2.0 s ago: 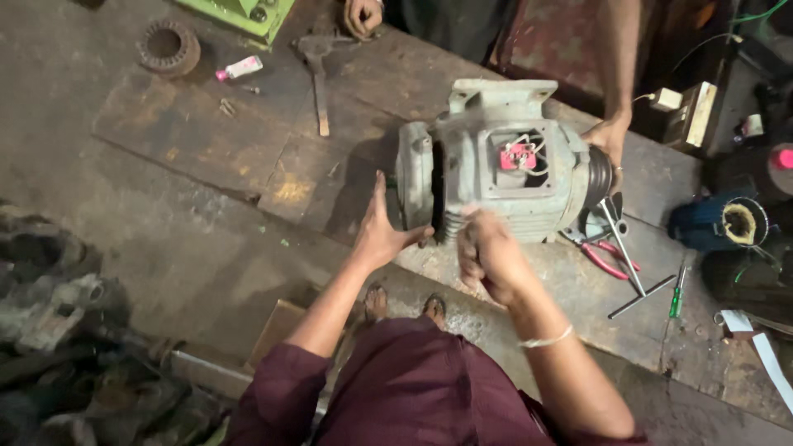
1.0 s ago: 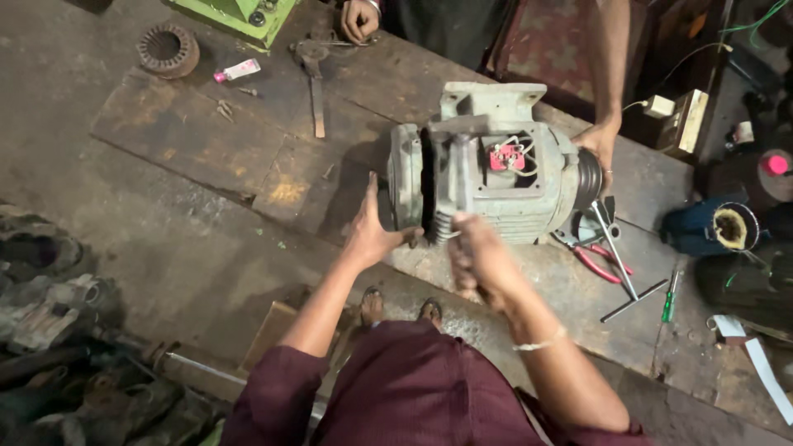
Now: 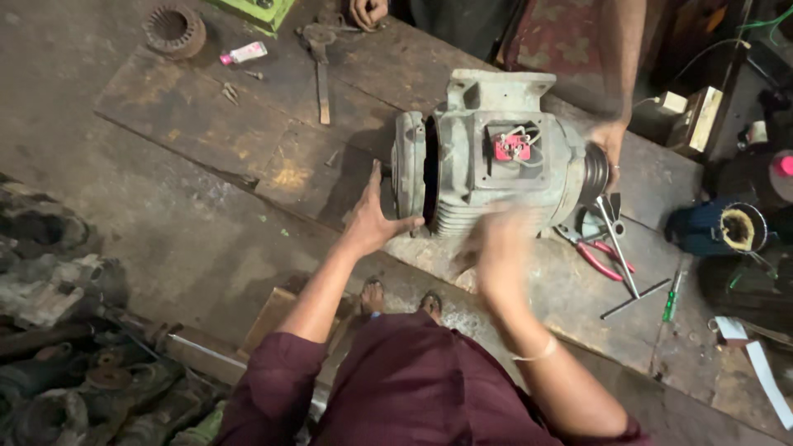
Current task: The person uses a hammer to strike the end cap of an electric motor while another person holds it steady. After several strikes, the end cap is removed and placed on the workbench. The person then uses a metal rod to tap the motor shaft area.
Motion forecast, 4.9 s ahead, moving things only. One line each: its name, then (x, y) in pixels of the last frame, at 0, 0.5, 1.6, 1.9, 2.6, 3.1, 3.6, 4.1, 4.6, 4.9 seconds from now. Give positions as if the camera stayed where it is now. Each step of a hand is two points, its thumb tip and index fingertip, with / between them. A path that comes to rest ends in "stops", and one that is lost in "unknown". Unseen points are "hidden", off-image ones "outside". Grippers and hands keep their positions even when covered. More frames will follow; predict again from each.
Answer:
steel hammer: (502, 223) (506, 227) (524, 291) (495, 281) (445, 271) (443, 258) (442, 259) (442, 253) (429, 256) (494, 288)
round grey motor end cap: (409, 170) (408, 174) (415, 168) (419, 165) (420, 163) (422, 159) (419, 158) (416, 158) (415, 154) (407, 154)
left hand: (422, 226)/(371, 163) (420, 228)/(370, 164) (440, 131)/(431, 108) (441, 131)/(432, 109) (445, 132)/(435, 108) (445, 131)/(438, 104) (444, 128)/(437, 104) (441, 129)/(435, 105) (443, 120)/(437, 101) (435, 109)/(430, 102)
right hand: (506, 199)/(492, 210) (523, 199)/(511, 211) (524, 315)/(514, 315) (466, 291)/(459, 288) (440, 295)/(440, 287) (443, 284)/(440, 282) (447, 283)/(444, 280) (438, 280)/(435, 274) (421, 279)/(423, 271) (473, 309)/(468, 311)

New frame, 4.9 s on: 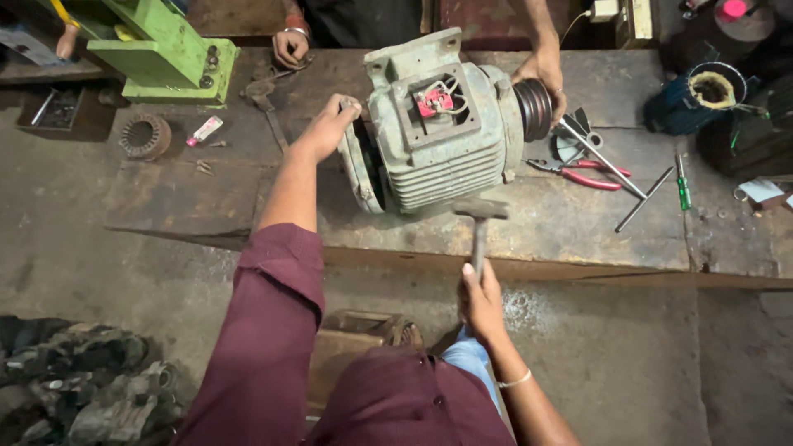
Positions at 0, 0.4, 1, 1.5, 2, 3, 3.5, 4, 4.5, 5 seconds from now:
steel hammer: (478, 244) (541, 305) (576, 295) (569, 283) (546, 272) (451, 277) (498, 305) (509, 276) (534, 310) (531, 299)
round grey motor end cap: (356, 159) (345, 172) (345, 172) (345, 172) (354, 176) (364, 171) (368, 174) (360, 171) (317, 185) (322, 204)
left hand: (355, 109)/(354, 107) (385, 182)/(338, 154) (276, 260)/(254, 264) (329, 224)/(306, 204) (355, 160)/(334, 135) (374, 154)/(352, 119) (375, 155)/(356, 122) (370, 169)/(362, 129) (290, 203)/(281, 198) (281, 218)/(264, 211)
right hand: (466, 271)/(465, 276) (526, 318)/(528, 328) (560, 311)/(564, 320) (555, 305)/(560, 313) (533, 300)/(535, 295) (427, 286)/(424, 289) (435, 287)/(438, 285) (482, 284)/(484, 289) (515, 329)/(518, 337) (518, 322)/(521, 328)

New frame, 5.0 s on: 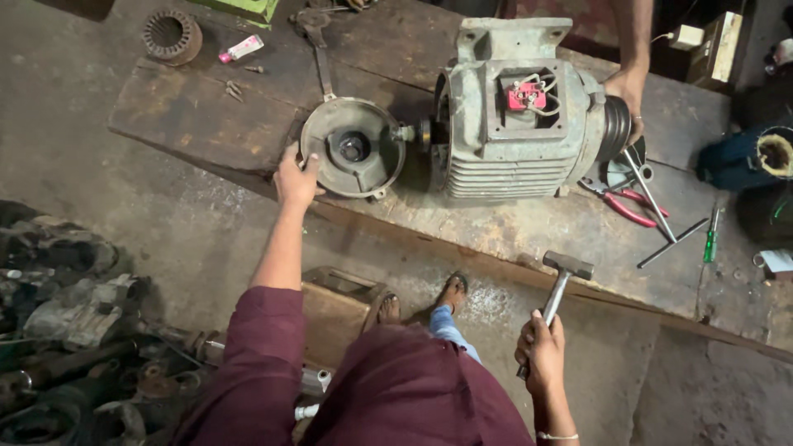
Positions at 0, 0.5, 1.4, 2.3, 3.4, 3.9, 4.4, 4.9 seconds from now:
steel hammer: (555, 297) (558, 298) (673, 219) (732, 202) stops
round grey motor end cap: (352, 147) (354, 148) (331, 119) stops
grey electric motor: (520, 118) (520, 118) (522, 118) (543, 143) (537, 154) stops
T-handle socket wrench: (649, 197) (649, 197) (649, 197) (649, 197) (694, 184) (652, 207) (656, 199) (659, 210)
left hand: (317, 154)/(299, 140) (390, 201)/(397, 179) (518, 139)/(502, 111) (537, 134)/(527, 121) (636, 283)/(626, 265) (673, 214)/(659, 200) (680, 209)/(680, 203) (676, 215)/(682, 205)
right hand: (535, 315)/(536, 321) (541, 312)/(542, 320) (665, 246)/(684, 231) (641, 163)/(621, 144) (743, 247)/(725, 227) (722, 242)/(694, 231) (786, 248)/(787, 246) (774, 281)/(769, 258)

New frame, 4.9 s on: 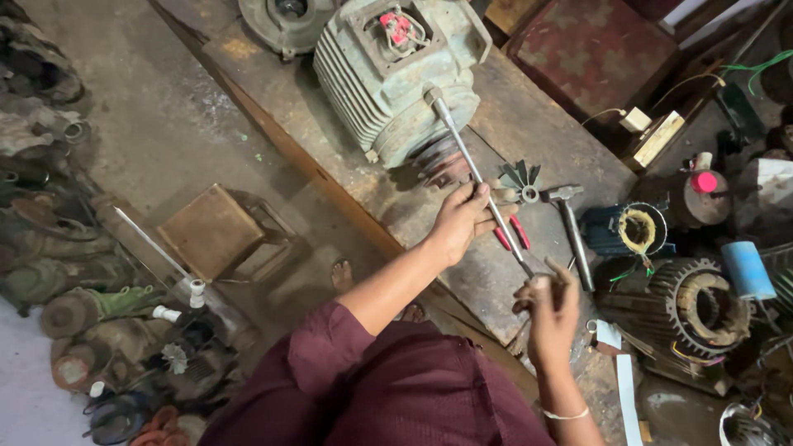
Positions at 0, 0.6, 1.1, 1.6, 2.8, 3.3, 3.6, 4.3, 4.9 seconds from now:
T-handle socket wrench: (482, 186) (477, 178) (476, 181) (466, 190) (506, 250) (453, 236) (413, 220) (406, 211) (413, 217)
left hand: (485, 187)/(498, 186) (476, 183)/(489, 183) (473, 177)/(493, 180) (465, 174)/(484, 175) (429, 103)/(426, 99) (407, 131)/(388, 126) (401, 204)/(406, 200) (477, 250)/(456, 237) (426, 228)/(433, 232)
right hand: (529, 279)/(539, 260) (506, 287)/(507, 282) (506, 293)/(519, 257) (486, 294)/(481, 283) (553, 317)/(529, 301) (495, 296)/(483, 281) (455, 271)/(445, 259) (440, 269)/(439, 265) (448, 284)/(490, 259)

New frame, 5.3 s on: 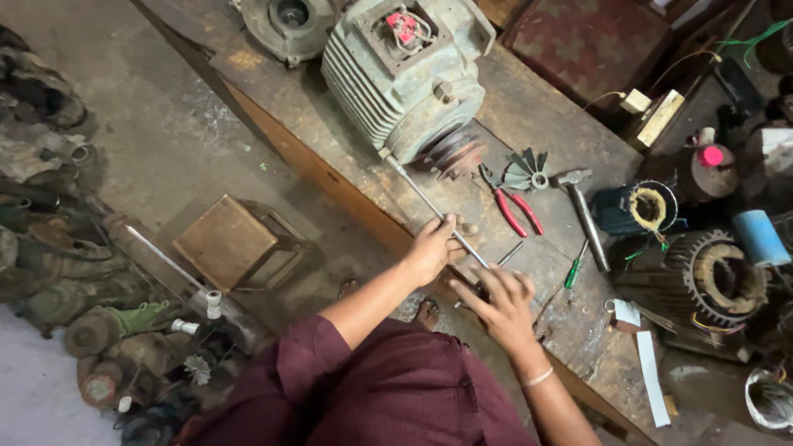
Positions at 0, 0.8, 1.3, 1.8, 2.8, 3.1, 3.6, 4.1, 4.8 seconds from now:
grey electric motor: (404, 67) (404, 67) (404, 67) (404, 67) (404, 67) (404, 67) (391, 53) (397, 63) (422, 59)
T-handle socket wrench: (440, 217) (446, 213) (441, 217) (441, 219) (462, 240) (533, 218) (531, 194) (520, 198) (499, 190)
left hand: (451, 218)/(461, 222) (448, 210)/(463, 214) (446, 210)/(458, 217) (448, 213)/(458, 222) (465, 228)/(476, 235) (431, 172)/(424, 167) (478, 151)/(477, 138) (446, 184)/(445, 174) (466, 217)/(468, 207)
right hand: (482, 290)/(481, 274) (483, 288)/(488, 282) (485, 307)/(477, 276) (488, 300)/(482, 274) (487, 300)/(488, 274) (541, 285)/(527, 270) (543, 244)/(540, 235) (533, 248)/(527, 241) (521, 240)/(511, 236)

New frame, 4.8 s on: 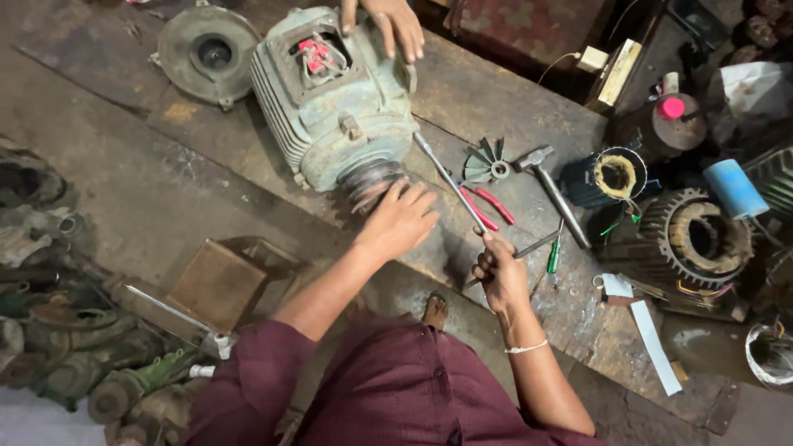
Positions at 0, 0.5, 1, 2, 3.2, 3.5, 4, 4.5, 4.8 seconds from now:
T-handle socket wrench: (457, 193) (452, 199) (443, 197) (457, 201) (461, 208) stops
left hand: (428, 230)/(427, 219) (457, 261)/(461, 245) (528, 274)/(515, 260) (470, 225)/(477, 226) stops
right hand: (489, 239)/(480, 235) (474, 246)/(470, 240) (463, 257)/(457, 243) (496, 278)/(518, 259) (495, 293)/(507, 266) (485, 294)/(475, 290) (477, 314)/(476, 284) (479, 316)/(470, 289) (473, 318)/(464, 300)

